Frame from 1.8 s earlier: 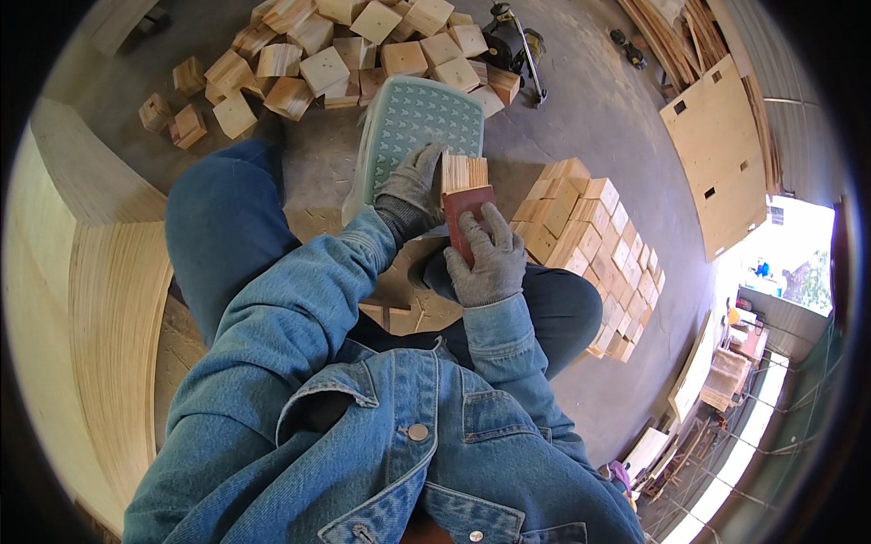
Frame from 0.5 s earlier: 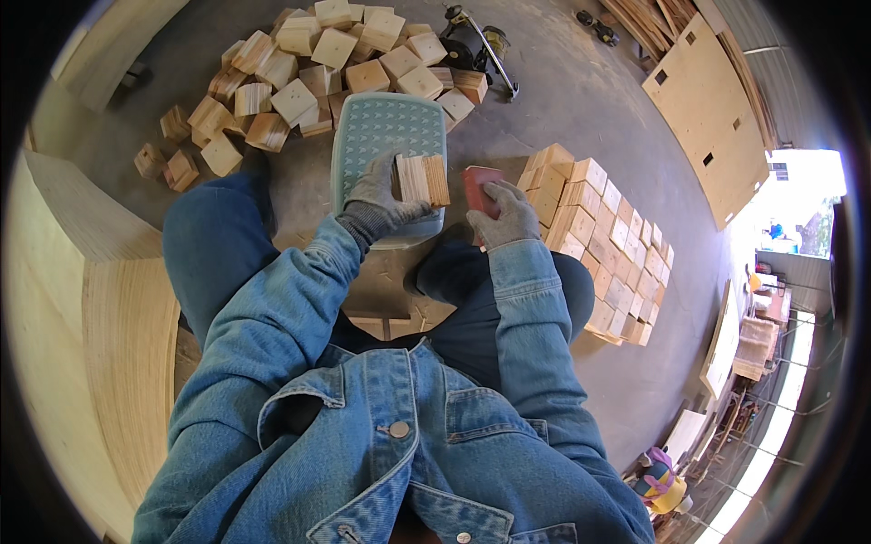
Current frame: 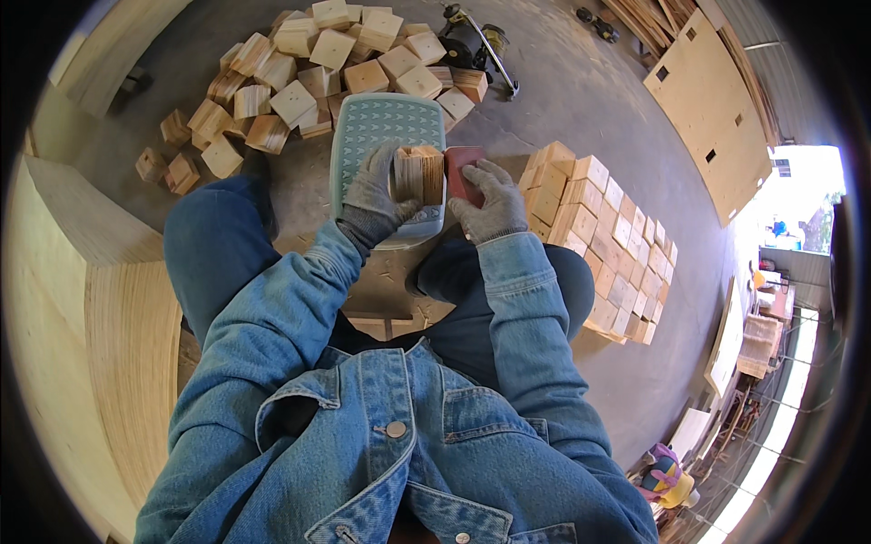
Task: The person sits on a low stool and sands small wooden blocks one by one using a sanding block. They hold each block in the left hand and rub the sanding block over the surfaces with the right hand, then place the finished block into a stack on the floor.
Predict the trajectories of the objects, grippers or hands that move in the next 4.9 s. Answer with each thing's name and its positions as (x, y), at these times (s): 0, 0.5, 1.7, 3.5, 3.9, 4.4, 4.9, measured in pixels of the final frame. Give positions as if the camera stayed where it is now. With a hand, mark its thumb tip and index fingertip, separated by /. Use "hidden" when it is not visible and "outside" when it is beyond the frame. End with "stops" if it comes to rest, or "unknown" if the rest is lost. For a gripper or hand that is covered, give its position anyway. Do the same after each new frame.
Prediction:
small layered wooden block: (418, 175) (415, 180) (421, 185) (430, 182) (426, 182) (431, 187) (433, 184)
red sanding block: (465, 181) (465, 190) (446, 170) (459, 213) (454, 160) (463, 167) (463, 194)
left hand: (422, 206)/(396, 144) (421, 211)/(388, 144) (422, 210)/(402, 160) (427, 209)/(408, 160) (427, 210)/(403, 157) (432, 215)/(413, 162) (432, 213)/(410, 162)
right hand: (455, 206)/(469, 172) (458, 214)/(472, 181) (430, 197)/(438, 163) (443, 238)/(454, 202) (442, 185)/(450, 154) (448, 191)/(464, 159) (451, 216)/(463, 186)

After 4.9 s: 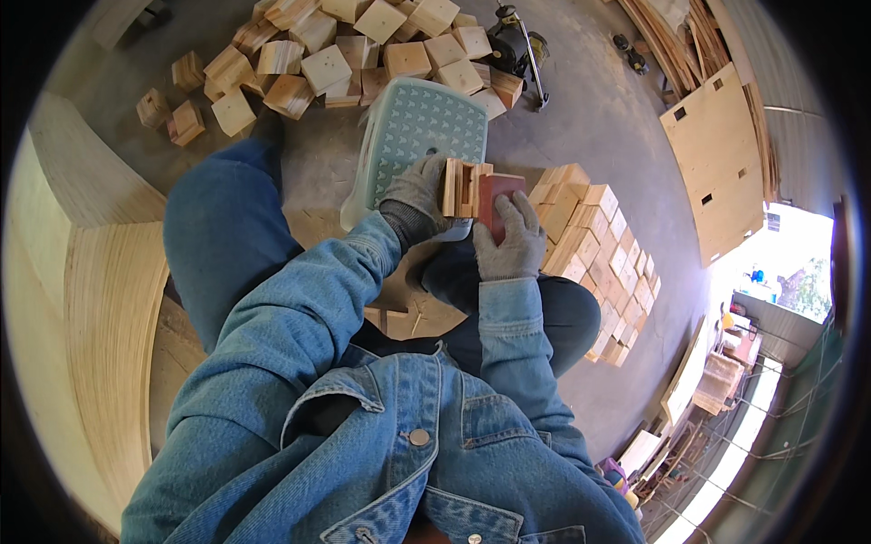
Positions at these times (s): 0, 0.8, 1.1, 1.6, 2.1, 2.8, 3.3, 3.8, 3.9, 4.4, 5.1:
red sanding block: (499, 208) (496, 202) (491, 211) (488, 186) (481, 204) (482, 184) (483, 192) (484, 147) (484, 160) (484, 207) (520, 222)
left hand: (459, 218)/(448, 161) (460, 215)/(452, 157) (457, 217)/(449, 159) (458, 202)/(447, 151) (458, 207)/(448, 154) (456, 199)/(447, 152) (458, 203)/(451, 155) (462, 196)/(451, 156) (462, 198)/(451, 155) (460, 205)/(450, 158) (458, 203)/(458, 144)
right hand: (483, 227)/(502, 200) (475, 224)/(495, 193) (468, 231)/(487, 202) (468, 206)/(482, 179) (458, 227)/(472, 198) (454, 210)/(470, 179) (456, 215)/(471, 185) (459, 169)/(475, 140) (459, 183)/(475, 154) (459, 228)/(473, 199) (504, 225)/(526, 206)

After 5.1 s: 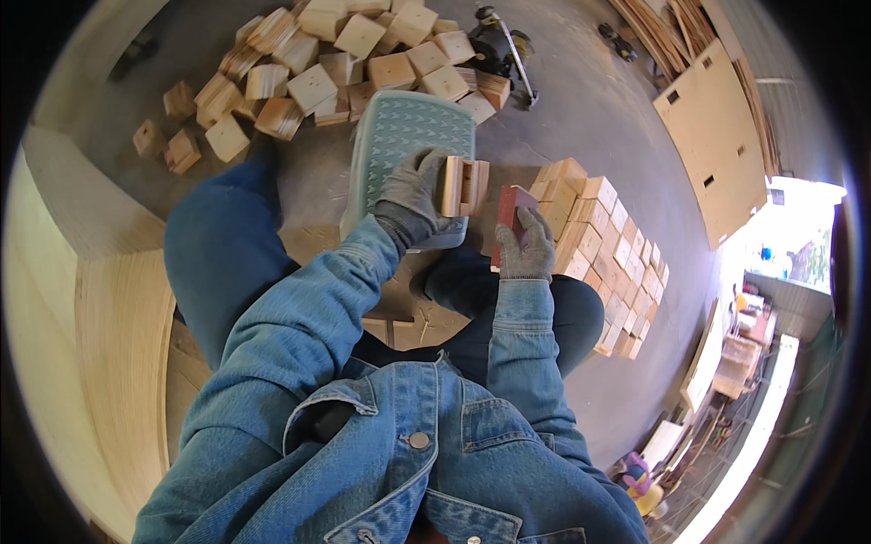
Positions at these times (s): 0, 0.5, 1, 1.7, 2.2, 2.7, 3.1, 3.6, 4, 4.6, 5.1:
small layered wooden block: (464, 186) (432, 194) (431, 186) (414, 188) (416, 184) (418, 191) (420, 185) (425, 190) (425, 184) (427, 186) (431, 188)
red sanding block: (513, 223) (485, 222) (468, 221) (465, 214) (457, 217) (444, 147) (454, 203) (454, 168) (455, 175) (460, 168) (468, 226)
left hand: (450, 209)/(444, 151) (406, 212)/(432, 150) (434, 228)/(420, 149) (414, 223)/(398, 153) (419, 223)/(399, 149) (419, 218)/(409, 158) (419, 214)/(408, 154) (418, 219)/(411, 155) (418, 218)/(409, 154) (421, 213)/(415, 153) (423, 216)/(417, 155)
right hand: (498, 227)/(518, 206) (472, 228)/(492, 207) (453, 239)/(468, 213) (453, 240)/(471, 209) (441, 244)/(456, 209) (429, 172)/(437, 140) (435, 226)/(446, 190) (439, 192)/(448, 158) (441, 198)/(450, 163) (447, 193)/(454, 161) (454, 254)/(460, 220)

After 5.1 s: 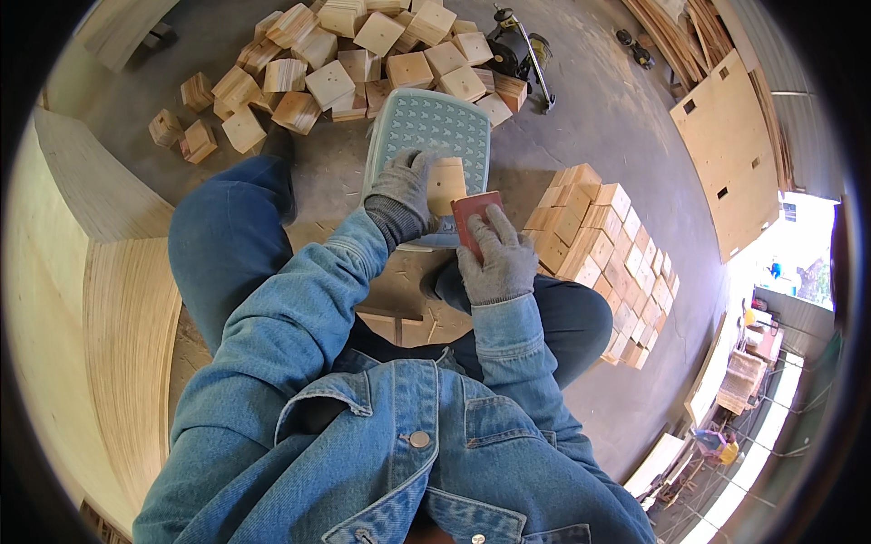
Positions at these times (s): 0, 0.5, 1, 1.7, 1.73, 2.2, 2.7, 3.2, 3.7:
red sanding block: (480, 226) (475, 204) (473, 205) (480, 223) (478, 220) (480, 235) (479, 199) (483, 235) (484, 200)
right hand: (465, 253)/(472, 220) (459, 230)/(465, 195) (462, 232)/(468, 199) (467, 241)/(481, 209) (465, 236)/(480, 204) (474, 240)/(488, 210) (476, 197)/(486, 176) (483, 230)/(491, 211) (483, 193)/(487, 177)

